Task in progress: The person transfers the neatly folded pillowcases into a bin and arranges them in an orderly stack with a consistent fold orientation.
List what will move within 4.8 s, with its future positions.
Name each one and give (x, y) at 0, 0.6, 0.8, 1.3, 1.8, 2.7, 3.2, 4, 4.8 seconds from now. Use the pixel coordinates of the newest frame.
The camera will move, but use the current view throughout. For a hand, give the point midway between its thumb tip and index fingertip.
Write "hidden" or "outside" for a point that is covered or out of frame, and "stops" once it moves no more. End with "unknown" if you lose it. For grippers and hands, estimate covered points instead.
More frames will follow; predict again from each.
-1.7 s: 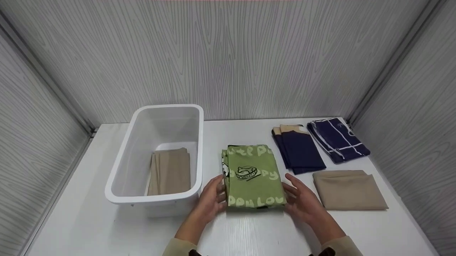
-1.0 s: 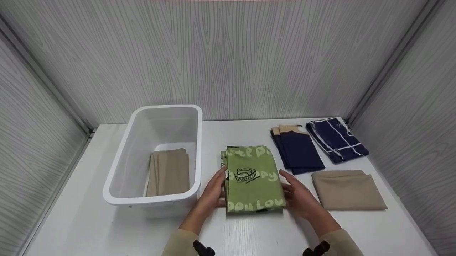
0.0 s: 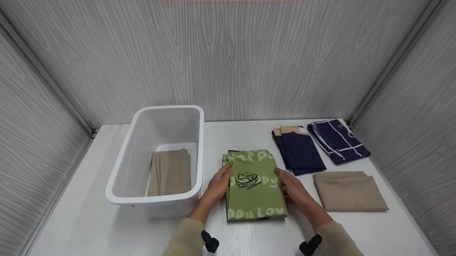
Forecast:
green printed folded pillowcase: (254, 183) (254, 182) (254, 182) (253, 182) (255, 182) (257, 181) (260, 179) (262, 177) (262, 174)
left hand: (229, 161) (230, 166) (231, 170) (230, 172) (230, 173) (232, 170) (235, 167) (237, 163) (238, 159)
right hand: (275, 167) (270, 169) (269, 173) (270, 175) (270, 176) (274, 174) (278, 172) (277, 170) (276, 164)

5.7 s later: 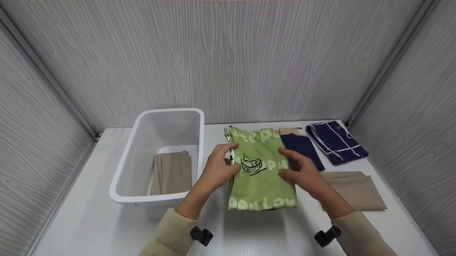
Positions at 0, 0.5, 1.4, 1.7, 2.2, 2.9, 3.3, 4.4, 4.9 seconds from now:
green printed folded pillowcase: (260, 167) (256, 163) (242, 154) (235, 153) (225, 152) (207, 149) (194, 149) (174, 148) (169, 147)
left hand: (236, 151) (230, 146) (213, 138) (208, 136) (196, 136) (178, 134) (166, 133) (148, 132) (146, 132)
right hand: (276, 157) (273, 152) (260, 142) (255, 140) (246, 139) (231, 136) (220, 136) (199, 138) (193, 138)

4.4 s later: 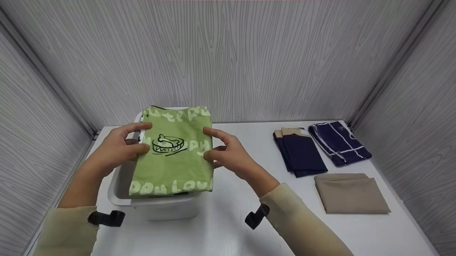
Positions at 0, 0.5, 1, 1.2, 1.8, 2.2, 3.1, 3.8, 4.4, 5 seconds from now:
green printed folded pillowcase: (175, 149) (170, 148) (166, 149) (167, 149) (165, 150) (165, 151) (165, 153) (165, 152) (165, 151) (174, 168)
right hand: (201, 139) (195, 139) (191, 139) (190, 139) (189, 140) (189, 140) (188, 142) (188, 142) (191, 138) (212, 130)

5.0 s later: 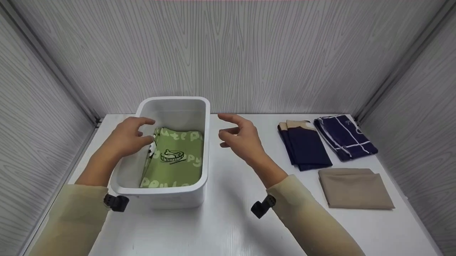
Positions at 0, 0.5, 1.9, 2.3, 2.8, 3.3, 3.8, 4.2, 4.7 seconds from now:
navy folded pillowcase with tan band: (304, 145) (304, 145) (304, 145) (304, 145) (305, 144) (302, 145) (295, 147) (291, 150) (284, 152)
left hand: (152, 126) (186, 128) (289, 164) (296, 165) (303, 167) (300, 168) (291, 171) (287, 173) (280, 179)
right hand: (216, 121) (247, 127) (312, 152) (315, 155) (309, 156) (305, 160) (295, 165) (290, 168) (283, 173)

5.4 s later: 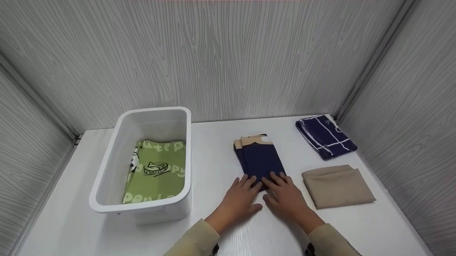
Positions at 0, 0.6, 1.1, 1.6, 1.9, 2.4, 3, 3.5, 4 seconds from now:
left hand: (258, 190) (253, 193) (249, 186) (226, 165) (224, 164) (223, 163) (221, 160) (222, 159) (224, 158)
right hand: (261, 183) (256, 186) (266, 172) (277, 165) (277, 165) (284, 161) stops

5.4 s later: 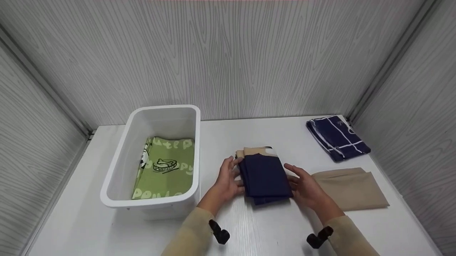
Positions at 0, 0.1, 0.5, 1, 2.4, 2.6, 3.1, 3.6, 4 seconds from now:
left hand: (235, 154) (235, 154) (239, 154) (242, 155) (246, 166) (246, 166) (246, 165) stops
right hand: (284, 162) (283, 162) (280, 163) (275, 162) (274, 170) (274, 170) (275, 169) stops

